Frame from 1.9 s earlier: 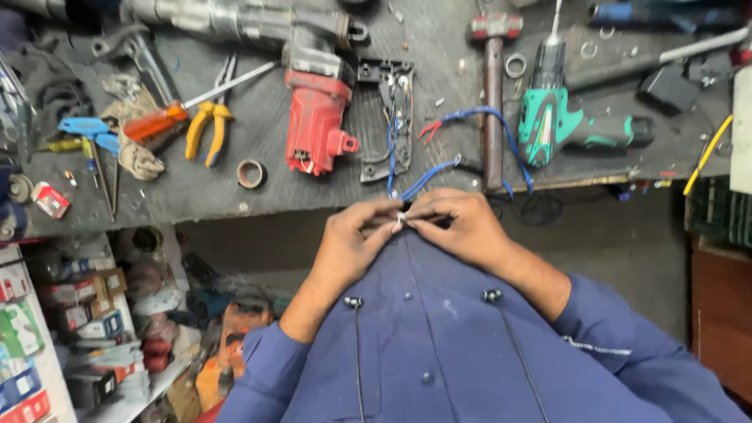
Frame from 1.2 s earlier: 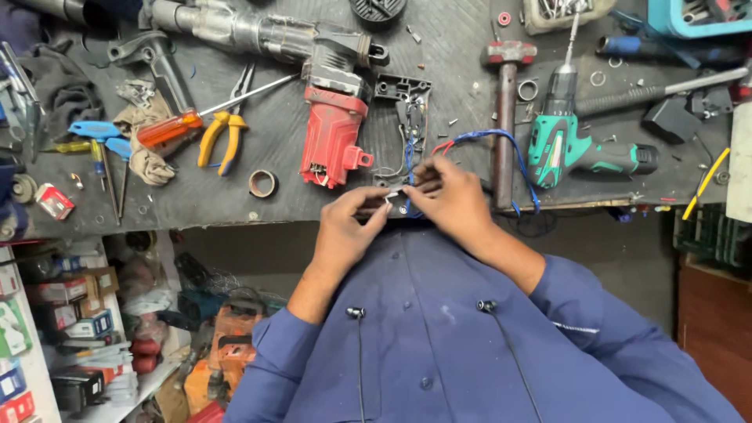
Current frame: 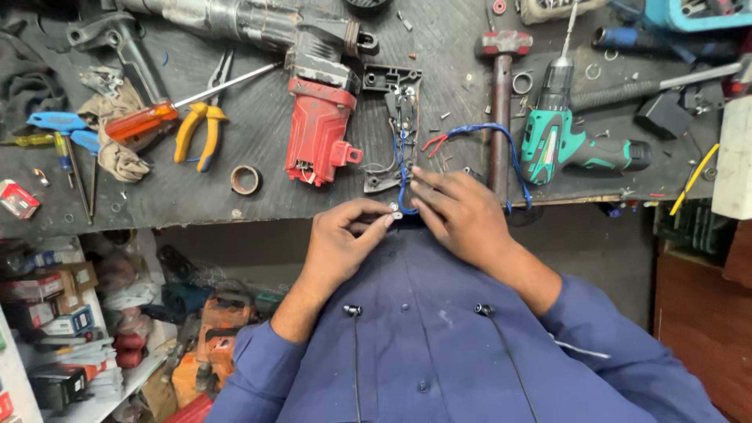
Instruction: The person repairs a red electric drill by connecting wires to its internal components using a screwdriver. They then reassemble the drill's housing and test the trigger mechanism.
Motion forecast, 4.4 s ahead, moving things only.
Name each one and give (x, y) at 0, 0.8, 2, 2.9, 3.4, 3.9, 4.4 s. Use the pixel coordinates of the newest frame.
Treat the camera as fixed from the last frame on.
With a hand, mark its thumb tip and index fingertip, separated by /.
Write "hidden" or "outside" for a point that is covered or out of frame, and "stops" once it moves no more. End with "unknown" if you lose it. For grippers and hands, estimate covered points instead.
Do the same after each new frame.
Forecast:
small white wire connector: (396, 215) (420, 227) (388, 200) (329, 196) (285, 218) (278, 226) (269, 236)
left hand: (387, 221)/(386, 212) (410, 243)/(416, 228) (389, 214)/(385, 194) (326, 212)/(327, 189) (285, 231)/(291, 214) (263, 241)/(266, 231) (245, 244)/(254, 221)
right hand: (416, 212)/(414, 188) (425, 232)/(426, 222) (443, 118)/(448, 114) (343, 208)/(341, 193) (283, 224)/(289, 217) (289, 226)/(295, 228) (279, 246)/(285, 223)

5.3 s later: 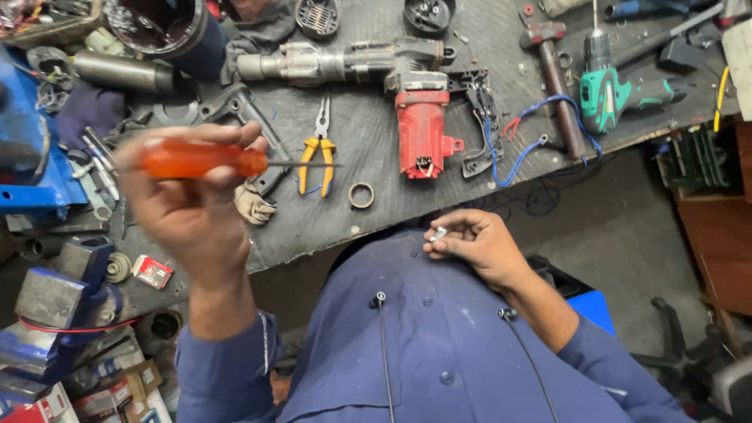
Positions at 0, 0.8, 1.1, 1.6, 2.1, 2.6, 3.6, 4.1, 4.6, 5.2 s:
small white wire connector: (438, 234) (455, 215) (460, 208) (469, 201) (486, 201) (507, 197) stops
orange-handled screwdriver: (249, 162) (350, 194) (362, 178) (412, 152) (485, 135) (568, 143) (728, 131) (742, 140) (689, 148) (619, 167)
left hand: (238, 172)/(180, 141) (323, 201)/(245, 151) (335, 182)/(260, 135) (326, 153)/(325, 103) (426, 131)/(415, 81) (512, 126)/(514, 135) (730, 114)/(683, 132) (740, 179)/(705, 171) (674, 143)/(642, 148) (566, 198)/(594, 165)
right hand: (439, 240)/(434, 225) (457, 219)/(451, 207) (464, 213)/(455, 201) (473, 206)/(464, 196) (489, 206)/(480, 199) (509, 201)/(501, 198) (513, 201)/(507, 199) (516, 197)/(507, 195) (512, 200)/(502, 199) (514, 200)/(502, 199)

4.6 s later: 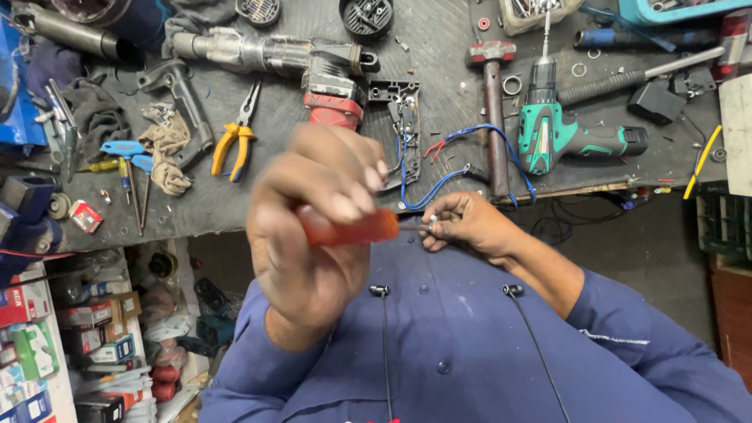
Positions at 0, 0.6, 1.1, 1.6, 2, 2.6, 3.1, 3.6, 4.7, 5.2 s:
small white wire connector: (431, 221) (432, 222) (433, 224) (429, 217) (428, 214) (426, 220) (428, 226) (433, 218) (402, 216) (389, 228)
orange-handled screwdriver: (384, 224) (342, 228) (346, 224) (302, 218) (304, 218) (341, 230) (362, 229) (347, 221) (271, 192) (183, 200)
left hand: (268, 220)/(347, 213) (196, 250)/(302, 219) (183, 207)/(266, 206) (127, 241)/(191, 214) (129, 242)/(196, 217) (188, 212)/(261, 262) (224, 265)/(311, 213) (231, 260)/(275, 195) (138, 152)/(232, 161) (39, 145)/(179, 149)
right hand: (434, 226)/(428, 223) (434, 227)/(427, 223) (432, 231)/(426, 227) (434, 216)/(426, 211) (434, 212)/(426, 207) (433, 221)/(424, 216) (431, 224)/(426, 223) (437, 217)/(431, 215) (406, 216)/(402, 213) (390, 229)/(388, 227)

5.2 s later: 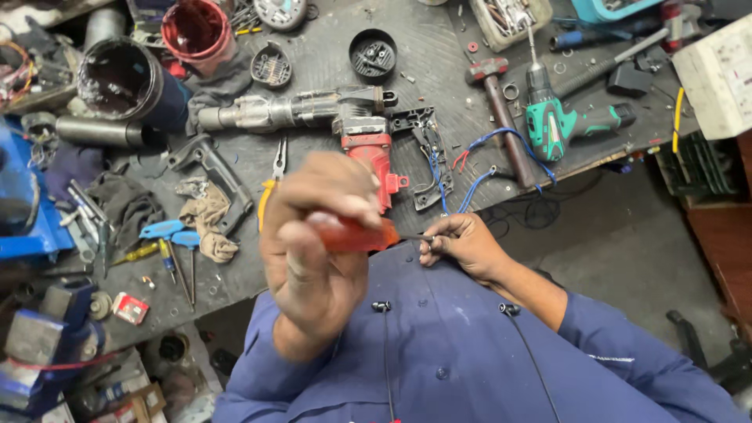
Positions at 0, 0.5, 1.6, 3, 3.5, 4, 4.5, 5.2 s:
small white wire connector: (431, 240) (428, 256) (424, 250) (427, 208) (438, 204) (434, 194) (431, 194) (431, 188)
orange-handled screwdriver: (385, 234) (382, 258) (349, 231) (277, 214) stops
left hand: (293, 212)/(362, 194) (280, 219)/(366, 200) (245, 167)/(318, 218) (428, 216)/(422, 205) (434, 215)/(432, 202) (431, 202)/(429, 191) (428, 202)/(423, 194) (427, 198)/(422, 192)
right hand: (433, 241)/(429, 240) (431, 257)/(427, 256) (426, 248)/(421, 244) (447, 215)/(437, 196) (445, 210)/(436, 195) (438, 202)/(433, 190) (435, 211)/(430, 190) (443, 197)/(436, 168)

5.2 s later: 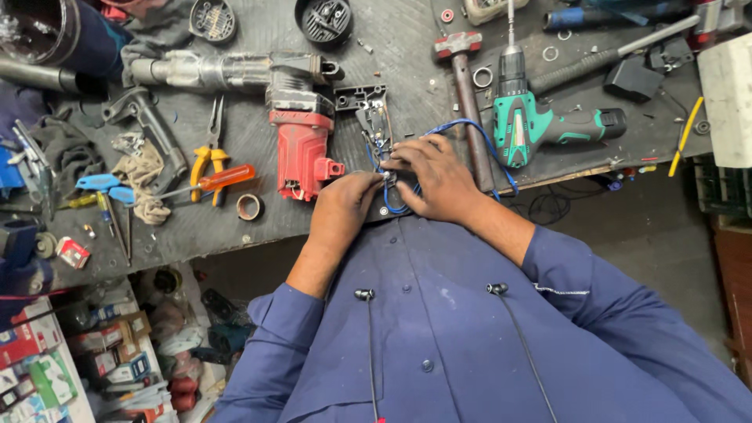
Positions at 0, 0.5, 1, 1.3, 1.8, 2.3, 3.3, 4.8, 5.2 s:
orange-handled screwdriver: (208, 183) (208, 183) (208, 183) (208, 183) (208, 183) (208, 183) (208, 183) (208, 178) (228, 205)
left hand: (380, 186)/(377, 178) (378, 187)/(375, 179) (379, 189)/(376, 181) (380, 190)/(378, 182) (386, 187)/(374, 182) (386, 186)/(378, 180) (397, 200)/(393, 202) (222, 177)/(219, 159) (257, 214)/(142, 192)
right hand: (399, 186)/(392, 154) (395, 178)/(385, 167) (393, 179)/(385, 169) (392, 183)/(386, 173) (394, 183)/(387, 173) (401, 185)/(388, 176) stops

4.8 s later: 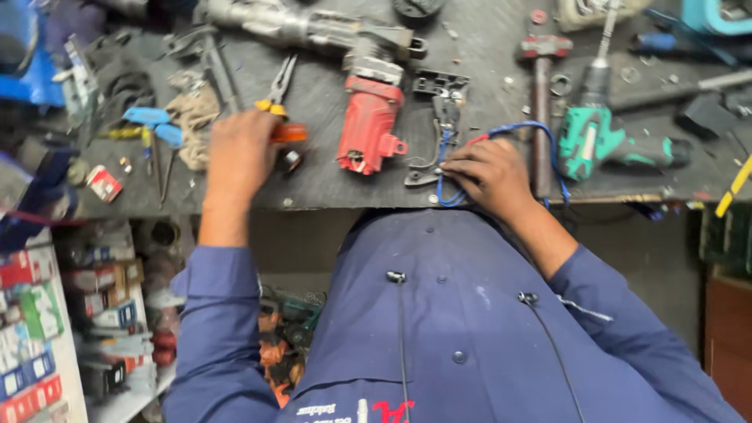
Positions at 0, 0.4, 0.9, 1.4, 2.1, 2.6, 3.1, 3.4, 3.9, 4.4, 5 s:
orange-handled screwdriver: (261, 133) (336, 158) (435, 162) (445, 165) (474, 174) (485, 150) hidden hidden hidden hidden hidden
left hand: (273, 135)/(274, 116) (344, 175)/(261, 126) (438, 177)/(400, 142) (446, 177)/(416, 142) (473, 200)/(463, 146) (479, 153)/(484, 142) (474, 162)/(473, 151) (477, 168)/(472, 183) (479, 205)/(467, 209) (500, 152)/(485, 164) (506, 181)/(497, 192)
right hand: (450, 176)/(447, 168) (443, 177)/(445, 169) (440, 176)/(442, 168) (439, 176)/(442, 168) (440, 177)/(443, 169) (443, 178)/(448, 168) (438, 190)/(443, 170) (439, 187)/(448, 173) (447, 182)/(448, 169) stops

